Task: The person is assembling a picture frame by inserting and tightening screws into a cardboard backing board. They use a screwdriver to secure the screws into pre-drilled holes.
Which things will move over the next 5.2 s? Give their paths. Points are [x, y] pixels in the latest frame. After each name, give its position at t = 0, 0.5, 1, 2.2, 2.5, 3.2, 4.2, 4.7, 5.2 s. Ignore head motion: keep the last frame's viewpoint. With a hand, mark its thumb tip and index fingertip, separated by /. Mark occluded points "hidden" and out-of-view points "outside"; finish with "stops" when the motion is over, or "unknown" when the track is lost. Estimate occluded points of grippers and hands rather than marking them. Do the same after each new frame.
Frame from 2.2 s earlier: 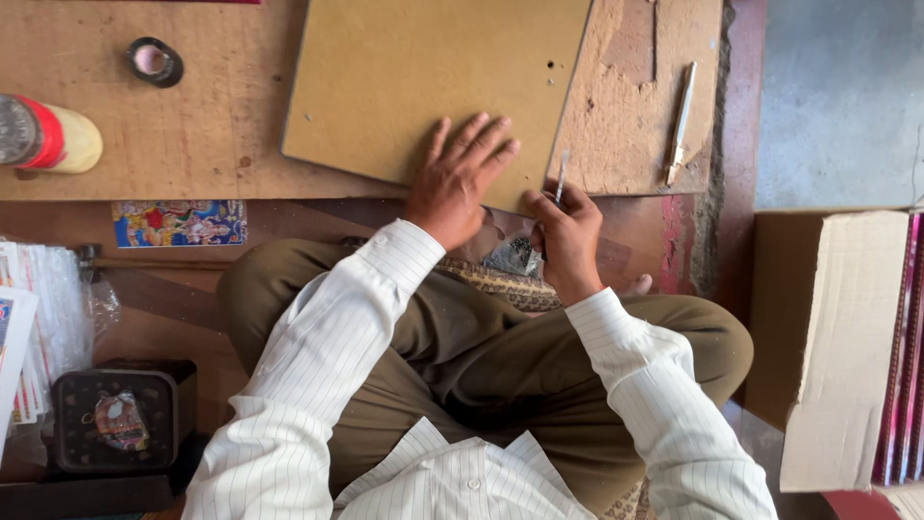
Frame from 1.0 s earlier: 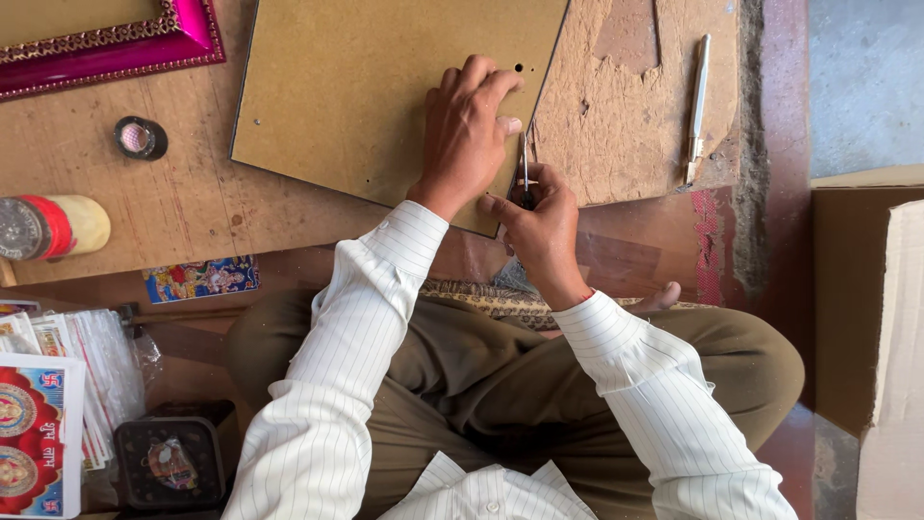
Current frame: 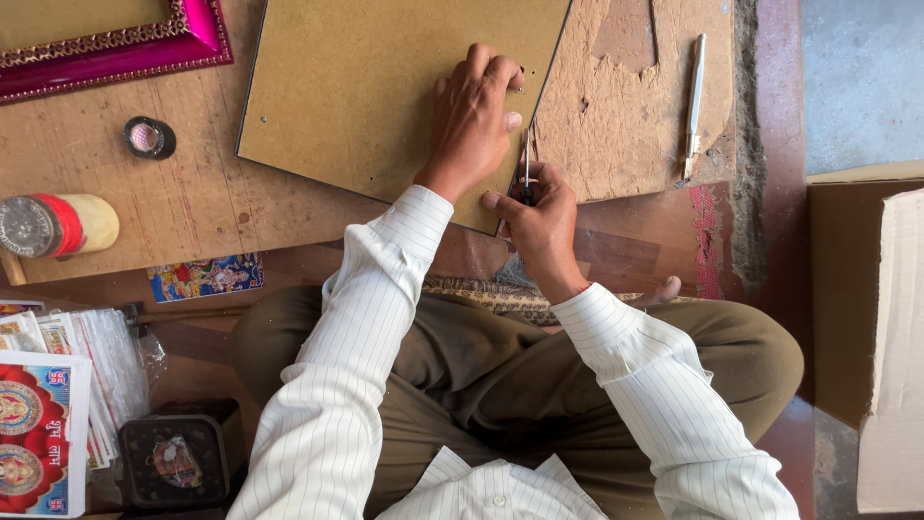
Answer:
black-handled screwdriver: [527, 182] [517, 187] [534, 177] [528, 249] [529, 248] [528, 250] [548, 244] [576, 235] [568, 231]
left hand: [512, 116]/[513, 86] [503, 109]/[504, 94] [511, 106]/[507, 77] [495, 205]/[502, 189] [497, 194]/[495, 187] [470, 183]/[468, 181] [511, 244]/[510, 237] [499, 157]/[499, 156] [502, 161]/[499, 161]
right hand: [486, 194]/[506, 172] [495, 191]/[500, 183] [507, 183]/[512, 165] [542, 257]/[547, 254] [538, 255]/[546, 254] [534, 256]/[536, 253] [526, 234]/[524, 237] [547, 217]/[543, 217] [538, 222]/[539, 208]

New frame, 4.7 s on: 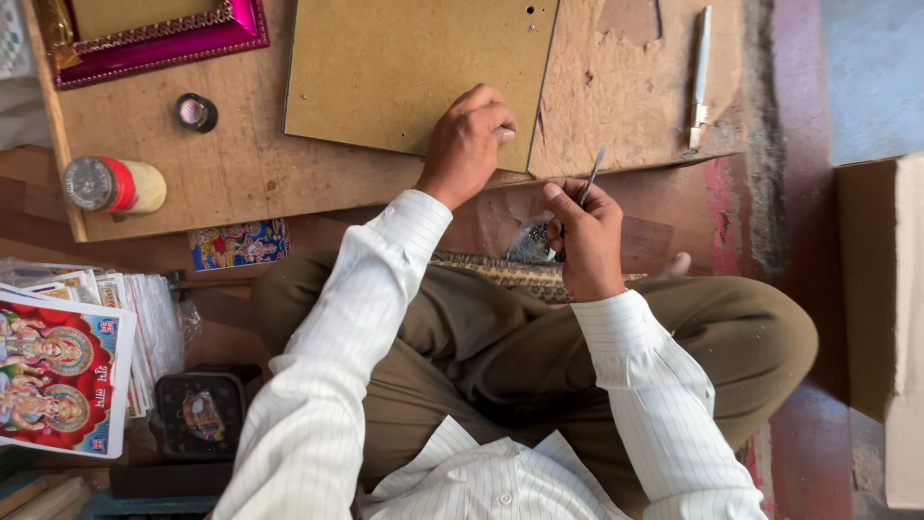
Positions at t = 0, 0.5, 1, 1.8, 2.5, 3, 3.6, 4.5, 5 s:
tan cardboard backing board: [422, 61] [420, 66] [416, 72] [414, 82] [413, 80] [408, 93] stops
black-handled screwdriver: [579, 205] [571, 201] [572, 198] [594, 95] [541, 95] [522, 95] [524, 93] [523, 86] [530, 90]
left hand: [505, 129]/[505, 127] [508, 134]/[505, 133] [513, 128]/[512, 126] [515, 122]/[512, 130] [516, 115]/[512, 121] [541, 121]/[536, 109] [542, 114]/[541, 105] [539, 111]/[538, 105] [531, 111]/[536, 104]
right hand: [550, 187]/[548, 188] [541, 191]/[544, 180] [560, 199]/[559, 173] [598, 108]/[589, 74] [553, 90]/[564, 39] [528, 91]/[536, 46] [531, 87]/[541, 45] [528, 75]/[530, 39] [539, 81]/[538, 41]

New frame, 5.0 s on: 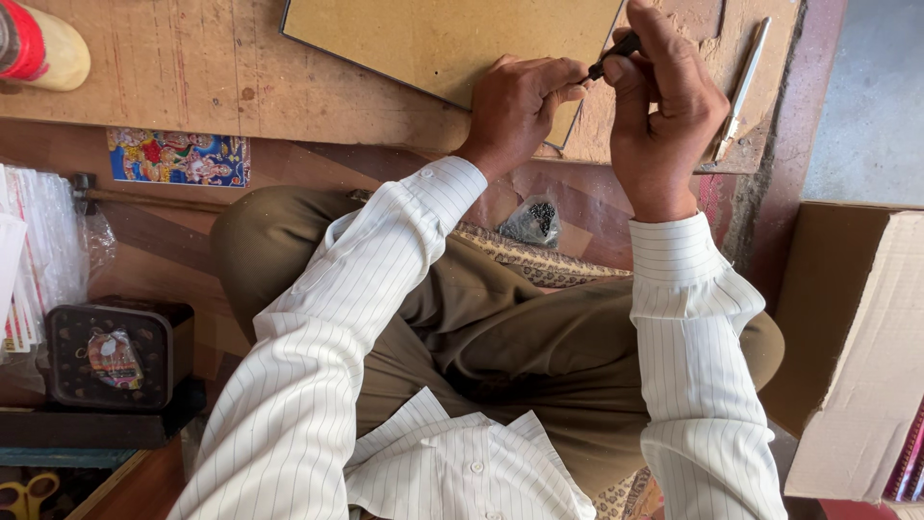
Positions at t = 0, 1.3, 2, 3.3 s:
right hand: [616, 52]/[639, 6] [614, 64]/[629, 38] [605, 56]/[626, 38] [605, 56]/[613, 51]

